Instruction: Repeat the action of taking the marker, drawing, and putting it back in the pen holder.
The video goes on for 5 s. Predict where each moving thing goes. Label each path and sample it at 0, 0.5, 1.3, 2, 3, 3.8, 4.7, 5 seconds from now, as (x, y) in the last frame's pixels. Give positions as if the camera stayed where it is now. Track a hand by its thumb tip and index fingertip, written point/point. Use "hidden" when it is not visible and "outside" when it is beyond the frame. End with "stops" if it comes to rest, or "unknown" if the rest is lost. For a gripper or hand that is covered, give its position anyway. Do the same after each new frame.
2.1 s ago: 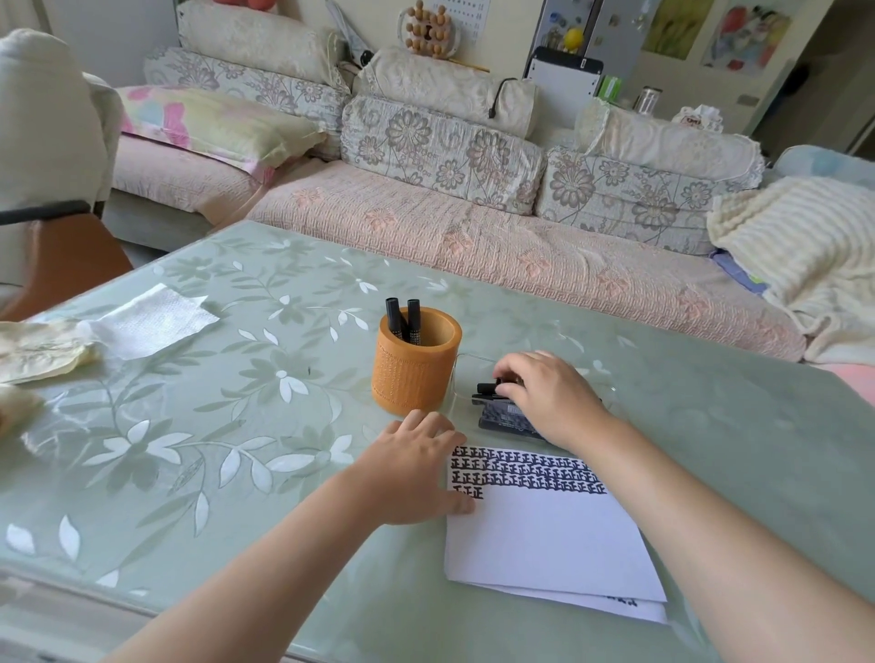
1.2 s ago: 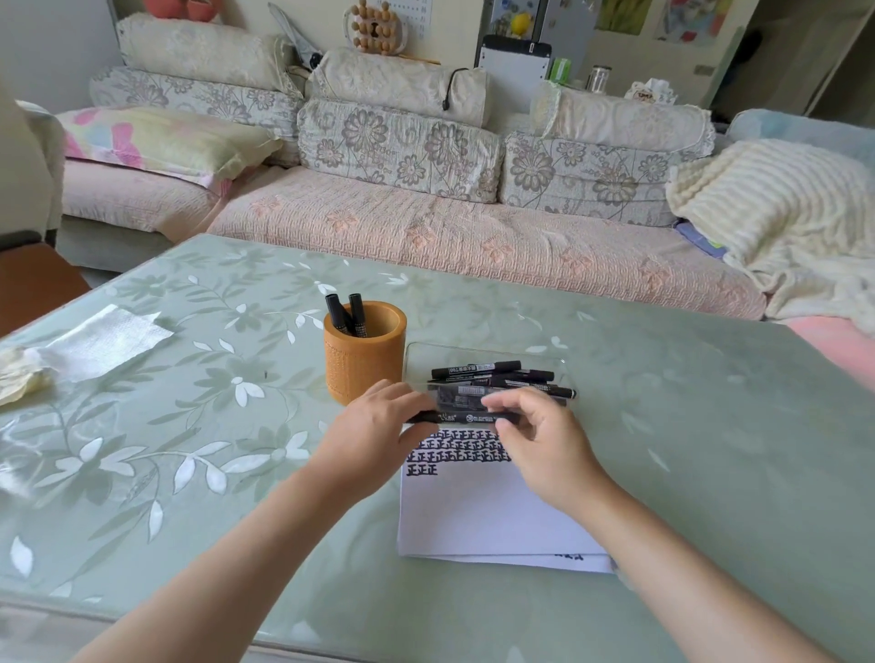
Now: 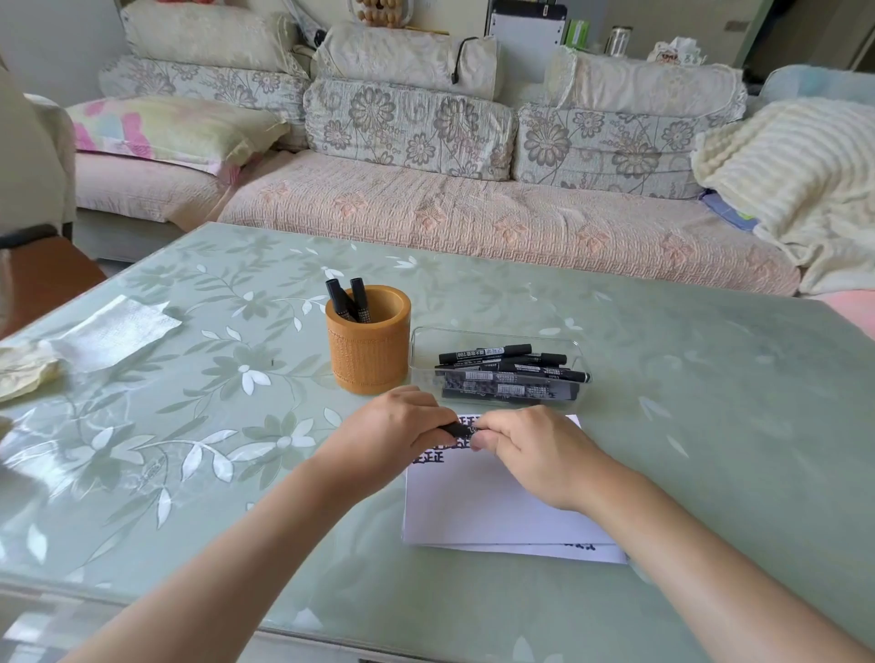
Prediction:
black marker: (470, 432) (496, 419) (500, 450) (498, 455) (496, 460) (503, 447) (465, 409) (477, 410)
black marker cap: (450, 429) (397, 407) stops
left hand: (458, 425)/(452, 429) (394, 403)/(406, 399) (414, 426)/(421, 418) (432, 503)/(428, 494) (427, 506)/(430, 492) (426, 499)/(428, 488) (388, 410)/(390, 403) (397, 405)/(397, 396)
right hand: (473, 427)/(471, 435) (500, 421)/(488, 405) (463, 452)/(463, 435) (461, 457)/(474, 460) (459, 461)/(480, 464) (462, 448)/(477, 448) (478, 425)/(463, 395) (484, 419)/(468, 397)

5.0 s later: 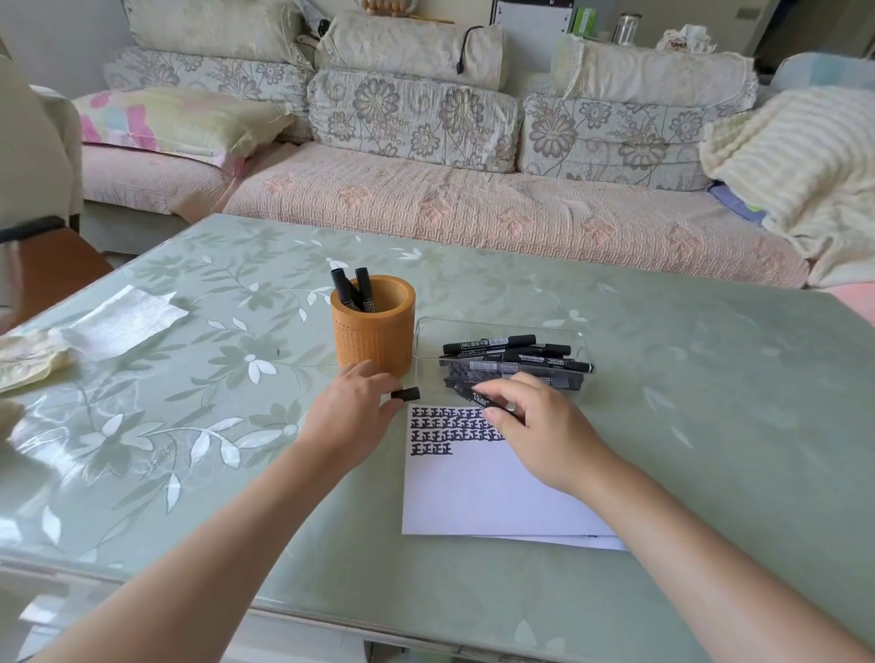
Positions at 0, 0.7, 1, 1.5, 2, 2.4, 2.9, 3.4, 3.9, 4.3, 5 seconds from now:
black marker: (481, 399) (468, 409) (469, 410) (432, 364) (393, 261) (373, 284) (378, 289) stops
black marker: hidden hidden hidden hidden hidden hidden hidden (484, 346) (486, 347) (471, 396) (517, 402)
black marker cap: (405, 394) (427, 405) (435, 406) (408, 354) hidden hidden hidden hidden hidden hidden (490, 452)
left hand: (401, 394)/(401, 385) (428, 407)/(436, 402) (431, 404)/(436, 405) (392, 337)/(397, 316) (341, 290)/(349, 267) (335, 285)/(361, 249) (369, 270)/(365, 259) (440, 427)/(432, 396) (445, 457)/(439, 387) (456, 411)/(467, 377) (477, 441)/(482, 448)
right hand: (488, 408)/(472, 386) (474, 413)/(457, 395) (464, 414)/(462, 405) (439, 368)/(431, 363) (391, 258)/(389, 254) (373, 301)/(369, 308) (490, 326)/(478, 328) (516, 353)/(507, 353) (493, 330)/(487, 334) (484, 405)/(453, 373) (520, 380)/(510, 382)

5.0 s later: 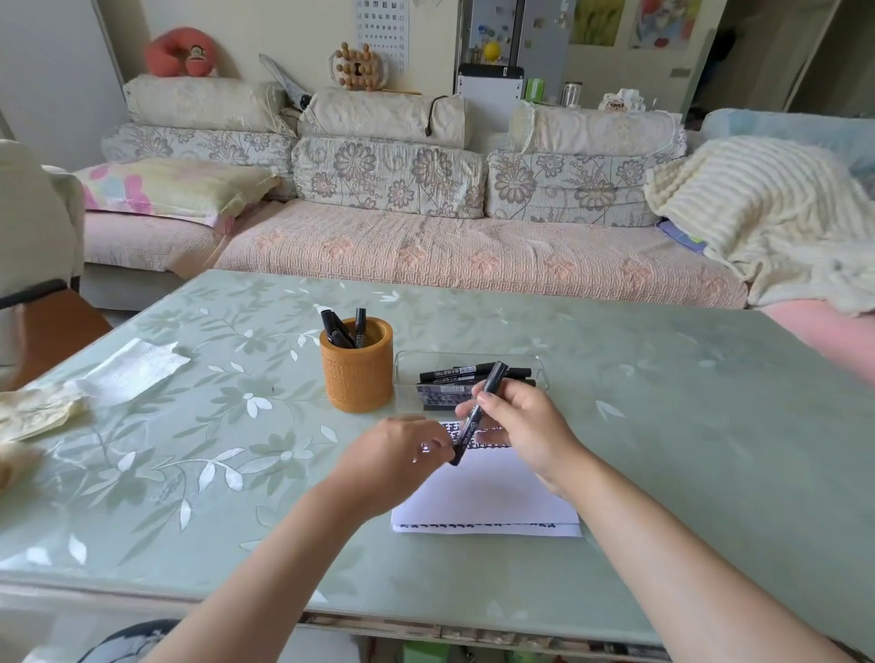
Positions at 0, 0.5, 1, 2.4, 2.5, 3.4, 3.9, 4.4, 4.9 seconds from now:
black marker: (477, 413) (457, 436) (453, 432) (464, 428) (461, 426) (484, 452) stops
black marker cap: (457, 455) (436, 432) (431, 430) (387, 423) (390, 422) (378, 424) stops
left hand: (446, 448)/(451, 454) (441, 436)/(450, 426) (431, 431)/(429, 440) (396, 417)/(386, 413) (393, 411)/(385, 407) (418, 499)/(422, 481) stops
right hand: (478, 395)/(471, 397) (463, 430)/(465, 444) (459, 437)/(458, 433) (473, 433)/(447, 434) (484, 438)/(439, 425) (448, 455)/(462, 455) stops

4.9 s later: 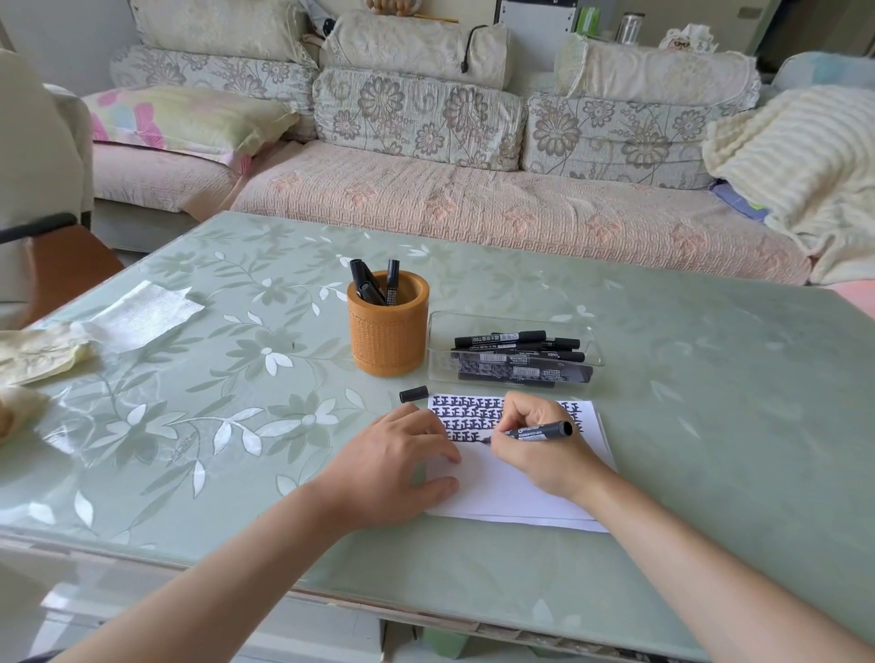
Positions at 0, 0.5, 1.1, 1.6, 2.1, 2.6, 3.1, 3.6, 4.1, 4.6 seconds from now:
black marker: (529, 433) (522, 404) (501, 395) (487, 406) (476, 404) (470, 339) (394, 262) (373, 295) stops
black marker: hidden hidden hidden hidden hidden hidden hidden (476, 342) (475, 340) (499, 364)
black marker cap: (413, 394) (418, 387) (424, 380) (445, 400) (443, 402) hidden hidden hidden hidden hidden
left hand: (456, 480)/(459, 459) (432, 405)/(434, 401) (418, 387)/(424, 375) (449, 406)/(455, 398) (448, 402)/(454, 399) (457, 439)/(446, 386) (453, 443)/(446, 379) (454, 441)/(444, 376) (456, 443)/(443, 380) (458, 421)/(446, 368)
right hand: (493, 437)/(512, 438) (504, 408)/(477, 387) (498, 404)/(498, 390) (486, 416)/(479, 399) (472, 402)/(467, 406) (484, 349)/(469, 335) (393, 263)/(394, 257) (469, 302)/(449, 304) (484, 340)/(476, 333) (517, 370)/(491, 355)

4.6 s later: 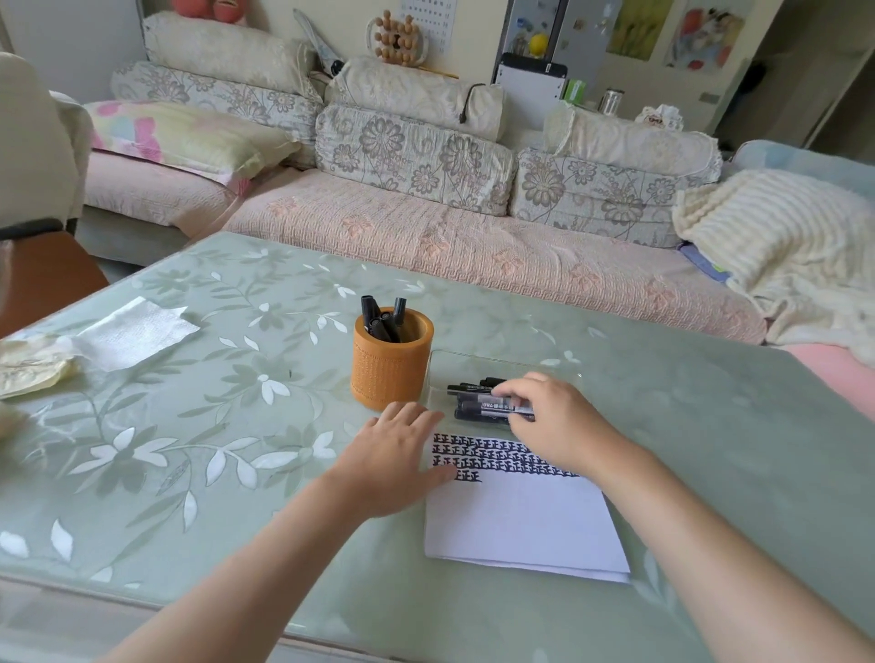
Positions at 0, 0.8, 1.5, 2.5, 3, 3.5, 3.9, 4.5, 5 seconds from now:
black marker: (500, 406) (515, 428) (514, 446) (504, 443) (502, 445) (500, 443) (508, 436) (513, 424) (537, 466)
black marker cap: hidden (471, 434) (496, 437) (484, 439) (483, 441) (480, 439) (445, 418) (427, 420) (416, 419)
left hand: (458, 461)/(447, 407) (490, 432)/(487, 427) (483, 440)/(499, 416) (489, 437)/(478, 441) (487, 439)/(481, 441) (482, 436)/(473, 443) (444, 420)/(443, 418) (422, 412)/(417, 408) (465, 510)/(461, 495)
right hand: (516, 413)/(491, 397) (519, 440)/(533, 420) (518, 442)/(515, 456) (504, 447)/(497, 445) (503, 447)/(499, 455) (501, 447)/(496, 446) (520, 435)/(519, 452) (540, 448)/(498, 444) (514, 464)/(508, 448)

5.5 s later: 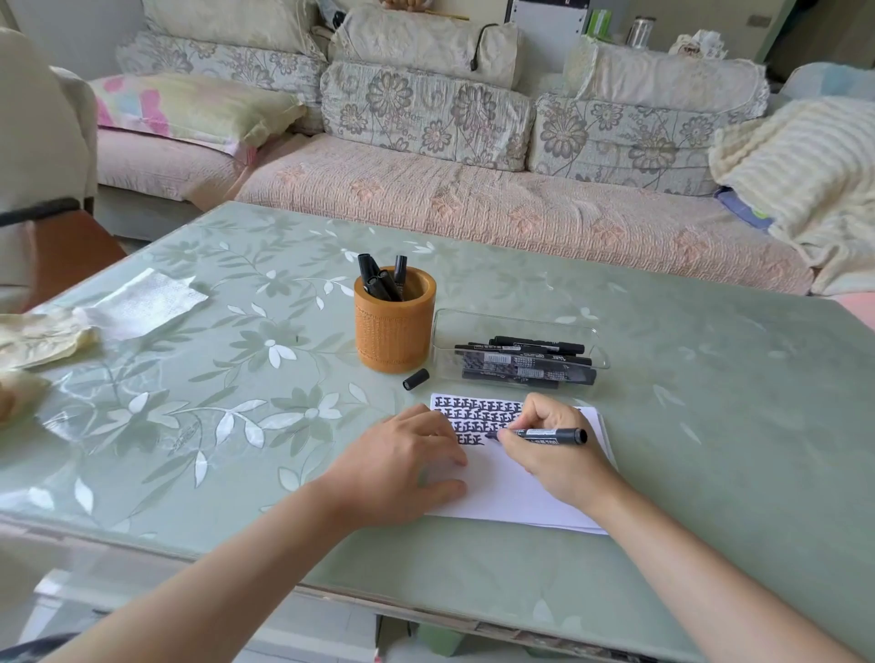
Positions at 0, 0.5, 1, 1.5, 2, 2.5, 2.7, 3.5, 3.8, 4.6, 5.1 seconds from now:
black marker: (539, 436) (538, 438) (541, 439) (549, 436) (546, 404) (522, 392) (520, 394) (503, 403) (499, 395) (477, 302) (404, 279)
black marker cap: (416, 379) (416, 379) (416, 379) (416, 379) (413, 379) (410, 380) (410, 381) (463, 398) (475, 390) hidden hidden
left hand: (467, 483)/(467, 464) (467, 482)/(467, 464) (467, 483)/(467, 462) (466, 483)/(467, 464) (437, 393)/(441, 386) (405, 383)/(407, 366) (403, 380)/(409, 371) (465, 399)/(470, 395) (469, 386)/(471, 388) (458, 442)/(444, 378) (453, 459)/(445, 380)
right hand: (502, 433)/(524, 439) (502, 436)/(526, 441) (502, 437)/(526, 441) (511, 436)/(530, 437) (530, 407)/(502, 376) (519, 405)/(528, 390) (519, 403)/(515, 387) (502, 414)/(498, 397) (496, 395)/(503, 413) (476, 291)/(472, 286) (405, 286)/(402, 284)

